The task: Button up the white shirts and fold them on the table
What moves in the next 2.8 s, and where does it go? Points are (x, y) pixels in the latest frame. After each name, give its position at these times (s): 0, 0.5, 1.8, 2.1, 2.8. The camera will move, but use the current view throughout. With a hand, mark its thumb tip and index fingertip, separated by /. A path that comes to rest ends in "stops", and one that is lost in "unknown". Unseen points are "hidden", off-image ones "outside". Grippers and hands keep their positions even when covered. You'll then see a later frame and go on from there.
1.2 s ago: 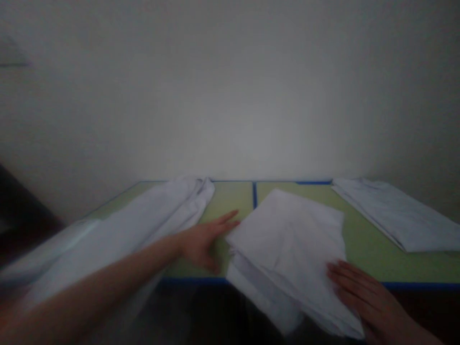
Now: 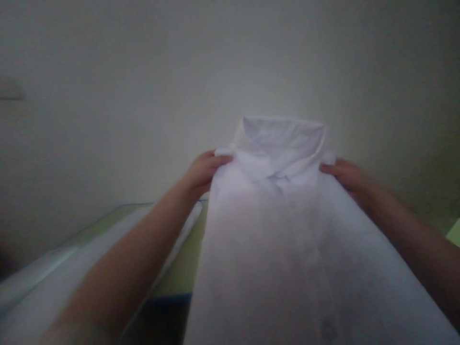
folded white shirt: (295, 254) (269, 252) (267, 247) (267, 246) (270, 237)
left hand: (233, 160)/(235, 158) (234, 204)/(233, 204) (252, 221)/(245, 209) (239, 211)/(232, 213) (251, 200)/(252, 204)
right hand: (318, 165)/(314, 164) (285, 206)/(284, 202) (269, 219)/(272, 208) (280, 209)/(288, 209) (288, 194)/(283, 193)

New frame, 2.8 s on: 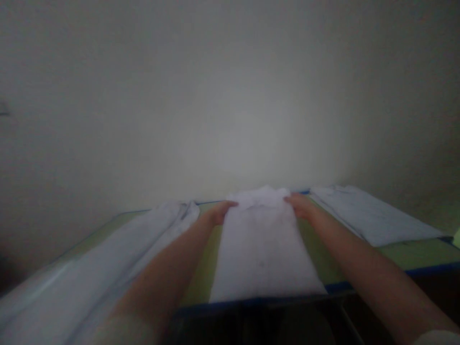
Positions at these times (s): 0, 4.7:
unbuttoned white shirt: (108, 268) (126, 240)
left hand: (243, 207)/(244, 211) (121, 180)/(121, 184)
right hand: (282, 199)/(278, 198) (226, 160)/(225, 158)

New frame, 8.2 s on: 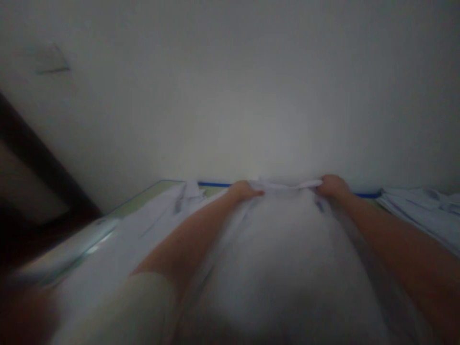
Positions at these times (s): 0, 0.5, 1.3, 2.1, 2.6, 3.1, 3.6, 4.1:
unbuttoned white shirt: (280, 268) (284, 264) (291, 280) (290, 283) (290, 280) (280, 263) (281, 258) (282, 262)
right hand: (316, 187)/(322, 186) (315, 150)/(321, 155) (332, 215)/(324, 209) (345, 210)/(344, 213) (321, 186)/(321, 191) (292, 187)/(289, 189) (294, 185)/(292, 186) (292, 186)/(288, 191)

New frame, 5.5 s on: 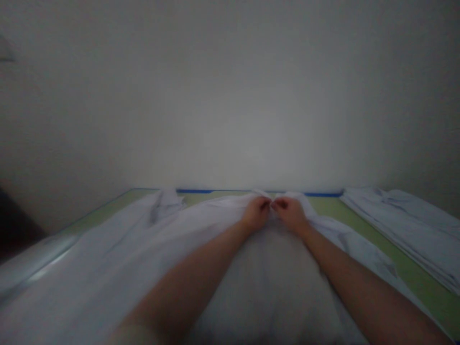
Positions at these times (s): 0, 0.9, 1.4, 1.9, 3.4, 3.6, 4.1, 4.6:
unbuttoned white shirt: (270, 283) (271, 278) (270, 280) (267, 262) (260, 264) stops
left hand: (269, 207)/(272, 207) (273, 203)/(271, 206) (271, 209)/(271, 210) (269, 208)/(269, 210) (244, 200)/(241, 200) (249, 203)/(247, 204) (253, 202)/(251, 206) (255, 201)/(254, 205)
right hand: (272, 205)/(272, 209) (273, 203)/(273, 205) (282, 185)/(278, 187) unknown

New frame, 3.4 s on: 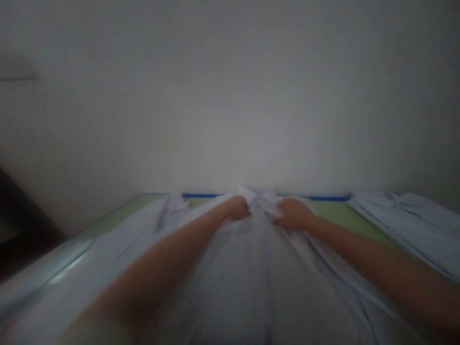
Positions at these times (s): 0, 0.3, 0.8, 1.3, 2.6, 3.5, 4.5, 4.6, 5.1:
unbuttoned white shirt: (267, 283) (264, 281) (266, 283) (266, 280) (263, 275) (261, 274) stops
left hand: (250, 211)/(246, 212) (254, 215)/(253, 215) (258, 214)/(257, 218) (260, 212)/(260, 216) (257, 213)/(258, 215) (259, 209)/(257, 211) (258, 205)/(257, 208) stops
right hand: (277, 221)/(280, 211) (274, 211)/(275, 212) (264, 206)/(267, 212) (265, 212)/(265, 214) (260, 216)/(256, 218) (260, 212)/(258, 212) (261, 209)/(259, 207) stops

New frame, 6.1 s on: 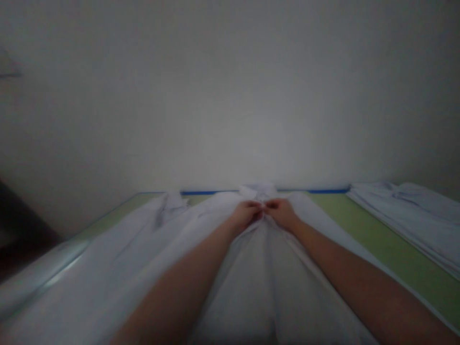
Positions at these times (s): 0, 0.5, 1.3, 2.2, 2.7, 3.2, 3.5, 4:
unbuttoned white shirt: (268, 279) (269, 277) (270, 276) (269, 275) (268, 275) (269, 282) (271, 289) (270, 293)
left hand: (264, 209)/(262, 209) (264, 209)/(262, 209) (264, 206)/(263, 211) (262, 208)/(262, 212) (260, 209)/(261, 206) (258, 217)/(256, 213) (245, 236)/(244, 231) (251, 221)/(247, 224)
right hand: (263, 209)/(262, 208) (264, 208)/(262, 208) (264, 212)/(261, 209) (267, 210)/(266, 214) (266, 210)/(266, 215) (266, 215)/(266, 210) (292, 234)/(291, 225) (285, 218)/(288, 221)

